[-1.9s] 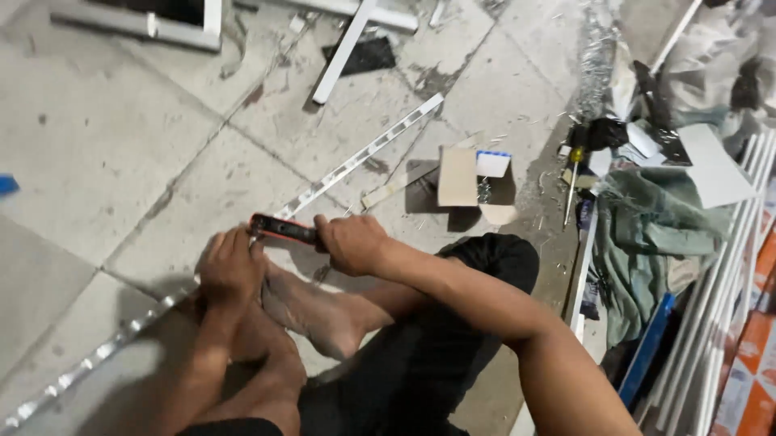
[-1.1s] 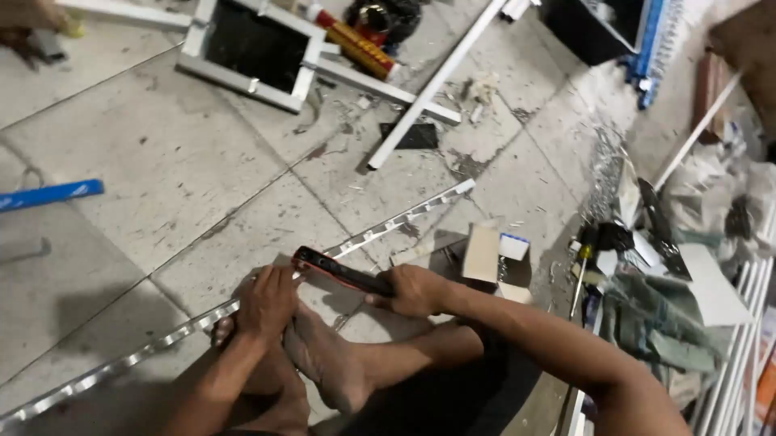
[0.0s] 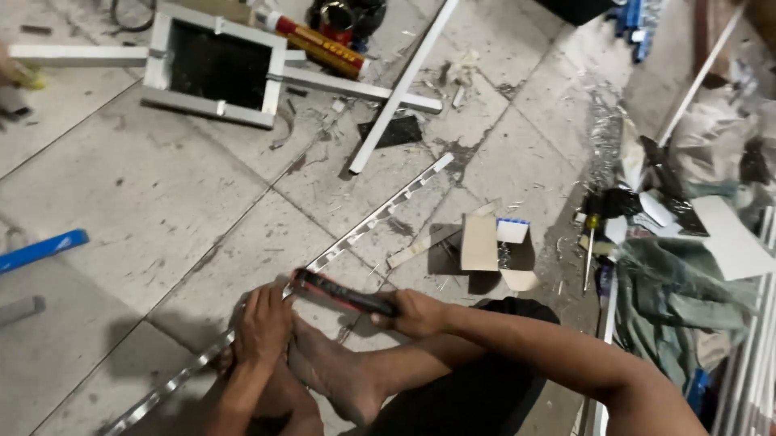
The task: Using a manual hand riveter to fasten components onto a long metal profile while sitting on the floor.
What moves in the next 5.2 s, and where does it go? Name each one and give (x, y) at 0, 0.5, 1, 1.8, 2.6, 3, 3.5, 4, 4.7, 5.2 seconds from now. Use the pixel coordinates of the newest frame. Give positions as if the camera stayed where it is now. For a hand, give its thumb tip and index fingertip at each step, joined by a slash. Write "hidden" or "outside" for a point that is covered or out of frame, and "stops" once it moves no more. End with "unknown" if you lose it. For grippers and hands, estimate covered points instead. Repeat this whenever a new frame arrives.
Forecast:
orange and black hand riveter: (343, 296) (342, 294) (347, 292) (329, 296) (325, 290) (334, 296) (336, 305) (330, 306) (332, 305) (327, 301)
long silver metal profile with clips: (286, 292) (289, 285) (291, 284) (291, 274) (274, 286) (282, 291) (287, 294) (281, 299) (229, 345) (230, 343)
left hand: (293, 291)/(284, 284) (291, 294)/(286, 282) (290, 295)/(284, 282) (274, 287)/(274, 284) (280, 290)/(271, 291) (279, 292)/(279, 291) (285, 305)/(284, 288) (282, 302)/(285, 292) (277, 303)/(282, 296) (299, 293)/(282, 294)
right hand: (370, 316)/(366, 307) (364, 320)/(374, 305) (373, 310)/(389, 292) (351, 327)/(368, 314) (361, 316)/(376, 305) (371, 309)/(382, 296) (364, 333)/(369, 321) (356, 326)/(375, 321) (362, 321)/(380, 308) (355, 321)/(366, 311)

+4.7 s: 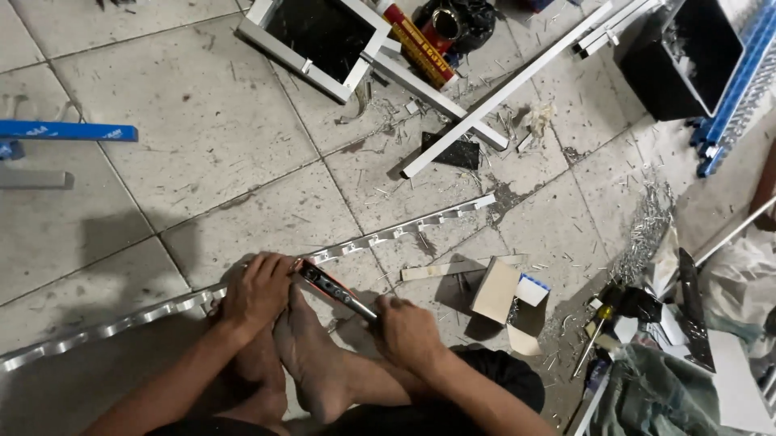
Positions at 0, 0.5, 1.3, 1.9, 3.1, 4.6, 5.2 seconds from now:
orange and black hand riveter: (338, 292) (335, 286) (338, 285) (350, 284) (344, 292) (379, 269) (363, 313)
long silver metal profile with clips: (226, 291) (225, 289) (225, 287) (229, 282) (221, 285) (276, 257) (276, 257)
left hand: (284, 268)/(293, 263) (307, 267)/(290, 261) (295, 266)/(286, 266) (284, 263)/(285, 268) (289, 263)/(293, 267) (377, 313)/(381, 305) (354, 339)/(348, 328)
right hand: (363, 318)/(383, 313) (356, 316)/(369, 310) (354, 314)/(371, 308) (404, 310)/(407, 291) (366, 326)/(375, 317) (520, 303)/(522, 298) (519, 305)/(521, 303)

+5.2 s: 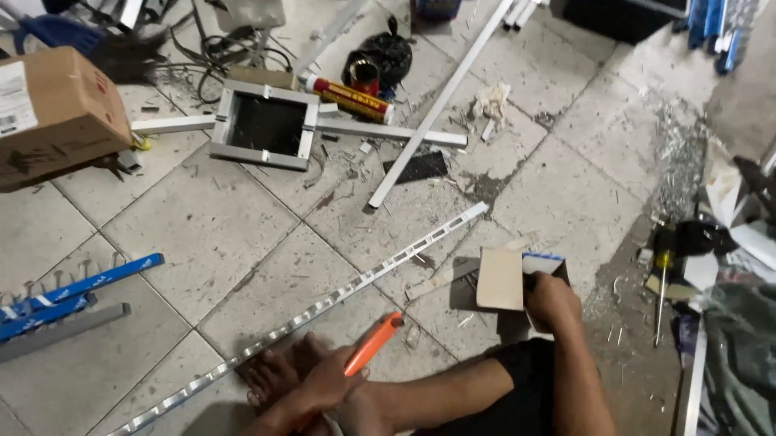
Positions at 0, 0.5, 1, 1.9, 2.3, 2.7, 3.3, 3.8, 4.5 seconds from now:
orange and black hand riveter: (370, 346) (371, 340) (369, 345) (364, 346) (372, 339) (370, 338) (375, 318) (399, 346) (417, 313)
small silver blind rivet: hidden hidden (420, 324) (386, 315) (407, 303) (401, 304) (411, 292) (445, 346) (438, 247)
left hand: (366, 373)/(361, 365) (370, 363)/(367, 361) (371, 364)/(366, 365) (370, 364)/(365, 361) (373, 362)/(371, 359) (372, 361)/(364, 361) (376, 349)/(376, 300) (383, 375)/(387, 313) (312, 330)/(293, 296)
right hand: (526, 290)/(533, 287) (535, 290)/(535, 290) (434, 318)/(433, 318) (391, 313)/(393, 313) (409, 302)/(411, 302) (401, 300)/(402, 300) (384, 339)/(383, 305) (371, 336)/(375, 290) (410, 310)/(404, 301)

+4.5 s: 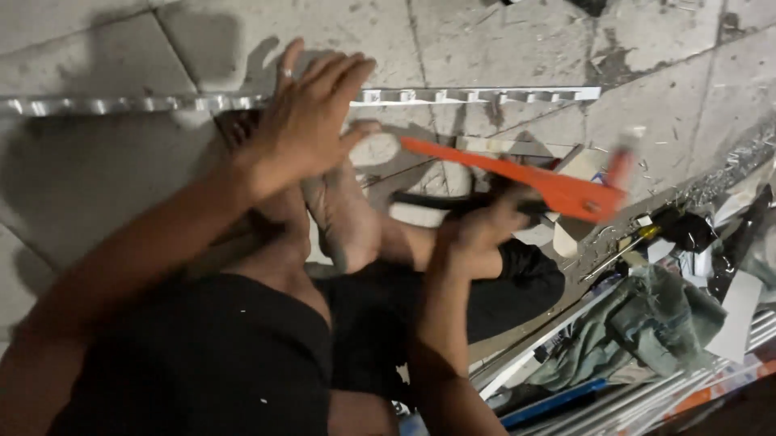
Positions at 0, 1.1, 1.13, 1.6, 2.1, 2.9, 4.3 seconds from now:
orange and black hand riveter: (527, 188) (403, 123) (403, 122) (418, 135) (420, 120) (423, 116) (441, 144)
long silver metal profile with clips: (257, 103) (288, 90) (288, 88) (299, 92) (295, 96) stops
left hand: (383, 129)/(377, 64) (364, 110)/(365, 95) (364, 109)/(366, 95) (364, 102)/(375, 87) stops
right hand: (527, 182)/(513, 162) (427, 167)/(439, 134) (426, 165)/(439, 131) (437, 179)/(442, 167) (448, 162)/(453, 147) (437, 153)/(447, 123) (467, 193)/(487, 181)

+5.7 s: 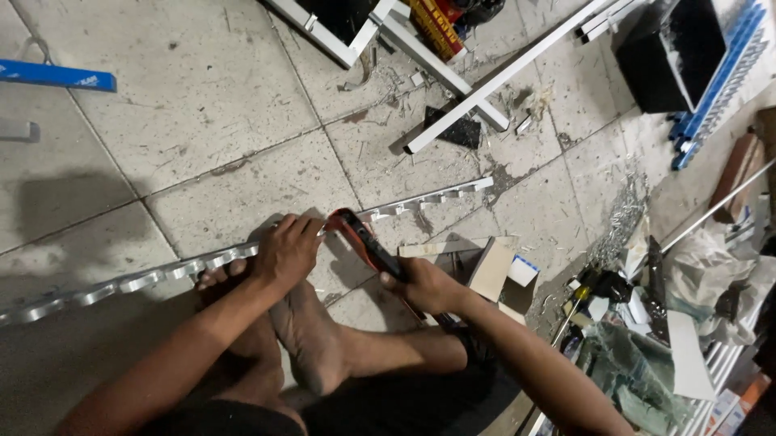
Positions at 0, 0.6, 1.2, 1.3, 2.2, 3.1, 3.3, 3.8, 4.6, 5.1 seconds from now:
orange and black hand riveter: (370, 246) (376, 251) (375, 256) (374, 258) (377, 261) (381, 249) (376, 254) (372, 262) (368, 256) (378, 251)
right hand: (380, 282)/(393, 282) (398, 286)/(409, 271) (379, 286)/(391, 289) (385, 291)/(390, 291) (407, 295)/(411, 265) (417, 279)/(421, 266) (387, 292)/(392, 287) (380, 289)/(399, 297) (381, 288)/(403, 289) (389, 282)/(403, 284)

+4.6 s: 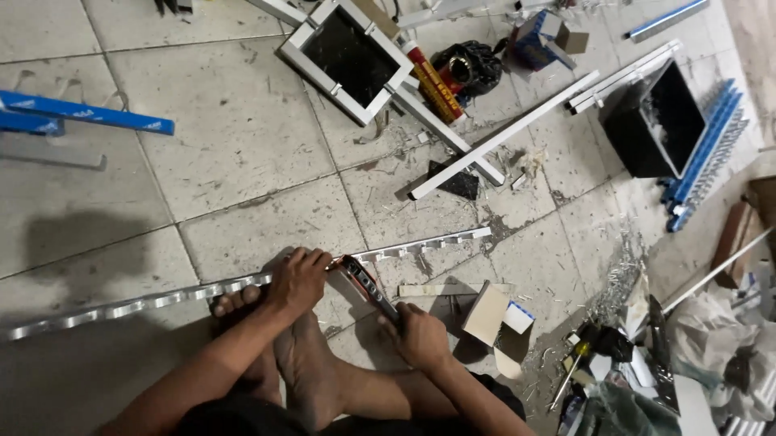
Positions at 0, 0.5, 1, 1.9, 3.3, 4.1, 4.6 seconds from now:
orange and black hand riveter: (369, 288) (379, 283) (378, 293) (395, 274) (367, 348) (346, 360) (346, 359)
left hand: (321, 271)/(330, 256) (324, 270)/(328, 264) (316, 270)/(329, 259) (332, 271)/(328, 260) (371, 373)/(356, 348) (354, 378)/(328, 361) (353, 378)/(329, 366)
right hand: (379, 318)/(399, 322) (386, 311)/(399, 316) (391, 322)/(400, 328) (399, 306)/(403, 305) (514, 326)/(513, 323) stops

